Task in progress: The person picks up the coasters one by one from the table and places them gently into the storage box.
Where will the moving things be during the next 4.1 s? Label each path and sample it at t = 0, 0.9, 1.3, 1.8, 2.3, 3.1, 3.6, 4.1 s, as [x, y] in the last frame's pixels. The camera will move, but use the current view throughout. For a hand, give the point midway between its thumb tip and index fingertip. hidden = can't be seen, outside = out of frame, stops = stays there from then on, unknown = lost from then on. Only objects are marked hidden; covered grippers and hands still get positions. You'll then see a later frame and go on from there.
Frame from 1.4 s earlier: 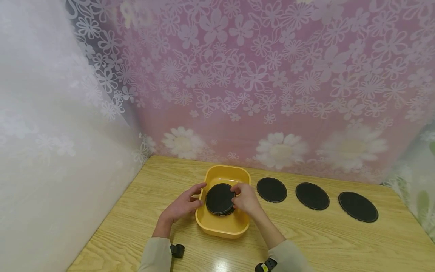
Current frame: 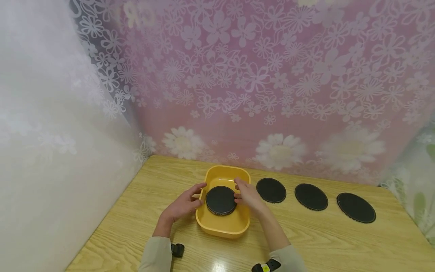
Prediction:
right hand: [239, 179] [297, 174] [344, 184] [377, 198] unknown

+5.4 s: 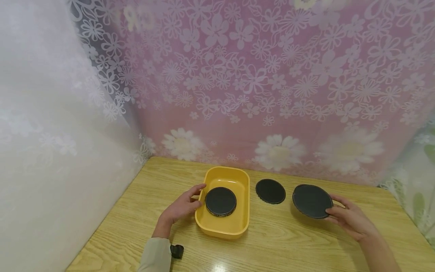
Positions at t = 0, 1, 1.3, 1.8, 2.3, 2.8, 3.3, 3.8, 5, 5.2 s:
round black coaster: [313, 201] [276, 199] [265, 199] [250, 196] [240, 195] [229, 194] [223, 196] [220, 198] stops
right hand: [332, 201] [294, 197] [282, 194] [269, 189] [257, 187] [244, 187] [236, 191] [235, 196] stops

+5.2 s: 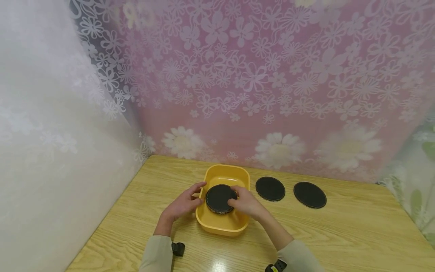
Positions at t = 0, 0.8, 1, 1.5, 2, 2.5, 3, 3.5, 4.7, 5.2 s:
round black coaster: [270, 189] [270, 189] [270, 189] [270, 189] [270, 188] [270, 188] [272, 189] [274, 198] [270, 194] [263, 194]
right hand: [234, 194] [243, 186] [252, 180] [273, 182] [276, 183] [277, 184] [288, 184] [290, 194] [288, 194] [282, 191]

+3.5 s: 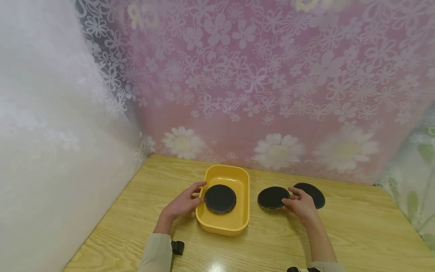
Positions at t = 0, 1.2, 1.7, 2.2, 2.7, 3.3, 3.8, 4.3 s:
round black coaster: [274, 198] [269, 194] [263, 193] [253, 195] [246, 196] [238, 194] [227, 193] [220, 193]
right hand: [289, 194] [287, 193] [281, 191] [271, 193] [262, 193] [252, 191] [241, 188] [233, 188]

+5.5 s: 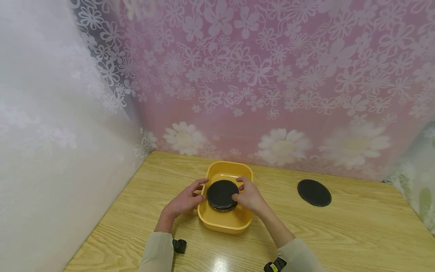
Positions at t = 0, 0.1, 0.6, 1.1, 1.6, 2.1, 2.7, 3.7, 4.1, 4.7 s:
right hand: [239, 189] [239, 189] [239, 189] [238, 190] [239, 191] [257, 180] [300, 181] [319, 188] [319, 187] [324, 189]

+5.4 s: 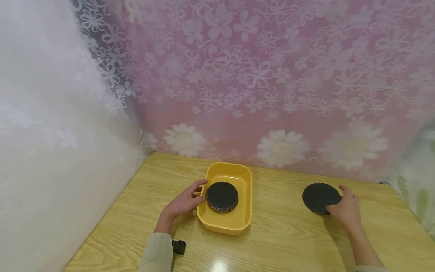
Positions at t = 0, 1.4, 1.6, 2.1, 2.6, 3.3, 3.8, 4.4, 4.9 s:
round black coaster: [322, 198] [316, 200] [311, 199] [297, 193] [275, 194] [253, 197] [244, 193] [232, 189] [225, 191]
right hand: [340, 195] [332, 203] [327, 199] [315, 195] [291, 194] [269, 194] [264, 188] [250, 182] [240, 187]

